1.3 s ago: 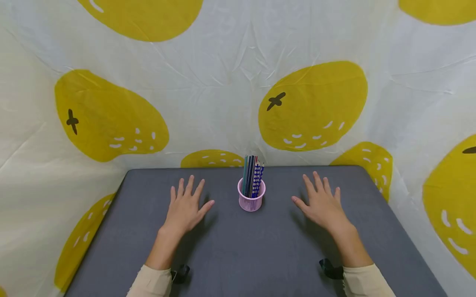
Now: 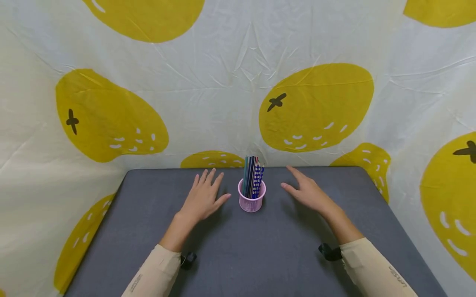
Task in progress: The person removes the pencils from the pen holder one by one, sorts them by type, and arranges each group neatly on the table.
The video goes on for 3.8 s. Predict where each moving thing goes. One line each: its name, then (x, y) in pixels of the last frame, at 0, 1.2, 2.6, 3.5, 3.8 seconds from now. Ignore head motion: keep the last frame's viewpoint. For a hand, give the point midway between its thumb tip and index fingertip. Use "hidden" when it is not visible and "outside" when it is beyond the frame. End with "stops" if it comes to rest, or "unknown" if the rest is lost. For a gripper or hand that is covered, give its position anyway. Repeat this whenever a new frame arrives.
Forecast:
blue patterned pencil: (260, 181) (260, 181) (262, 179) (273, 159) (283, 164)
left hand: (231, 184) (251, 187) stops
right hand: (290, 175) (274, 173) (268, 172) (282, 144) (291, 146)

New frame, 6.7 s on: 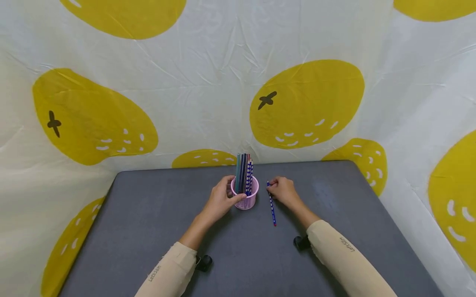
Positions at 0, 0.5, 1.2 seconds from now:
right hand: (274, 188) (274, 179) (258, 169)

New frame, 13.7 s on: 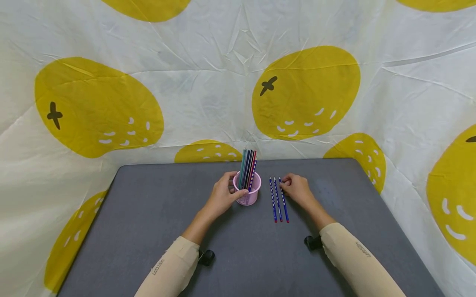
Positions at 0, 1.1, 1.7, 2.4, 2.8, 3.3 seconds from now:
blue patterned pencil: (252, 176) (252, 176) (255, 174) (262, 165) (274, 157) (288, 164)
right hand: (287, 183) (260, 167) (261, 165) (271, 150) (281, 141) (292, 147)

